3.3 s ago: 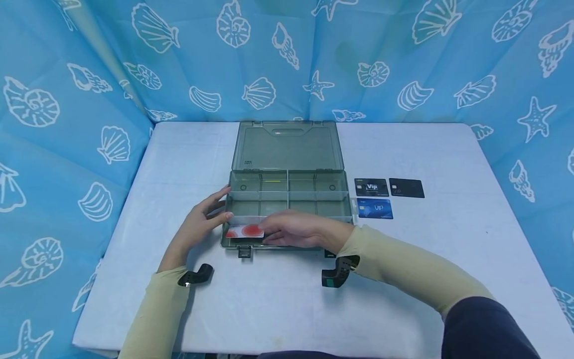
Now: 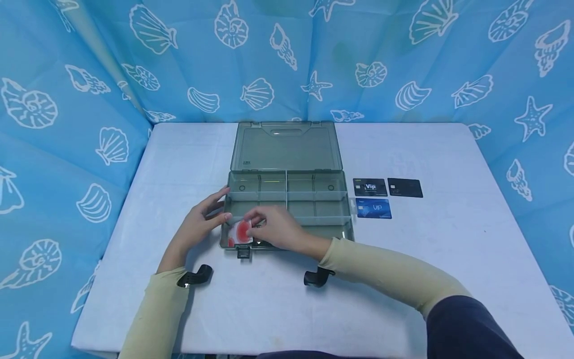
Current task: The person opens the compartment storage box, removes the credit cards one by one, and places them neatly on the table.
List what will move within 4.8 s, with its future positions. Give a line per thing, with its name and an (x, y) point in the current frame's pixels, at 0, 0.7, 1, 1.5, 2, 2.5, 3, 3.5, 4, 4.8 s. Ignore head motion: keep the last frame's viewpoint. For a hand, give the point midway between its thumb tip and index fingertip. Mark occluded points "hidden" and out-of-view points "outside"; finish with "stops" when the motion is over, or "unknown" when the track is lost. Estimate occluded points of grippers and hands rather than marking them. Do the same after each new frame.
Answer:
white card with red circles: (240, 232) (244, 233) (247, 232) (254, 229) (266, 225) (281, 220) (295, 217) (314, 213) (335, 210) (369, 209)
right hand: (251, 224) (256, 224) (260, 223) (270, 221) (281, 215) (296, 209) (309, 207) (328, 204) (348, 200) (381, 199)

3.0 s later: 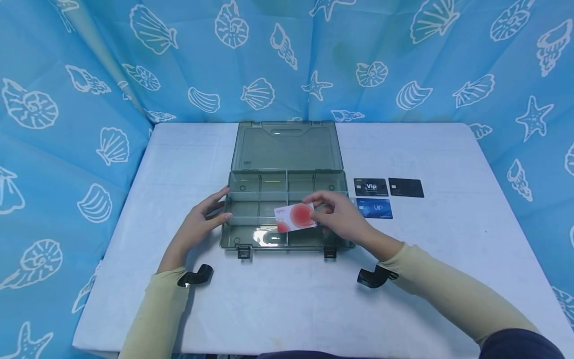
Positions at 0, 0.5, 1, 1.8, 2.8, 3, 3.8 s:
white card with red circles: (295, 217) (314, 213) (336, 210) (369, 209) (408, 210) stops
right hand: (310, 207) (329, 204) (349, 201) (382, 199) (419, 200) (422, 200) (417, 203)

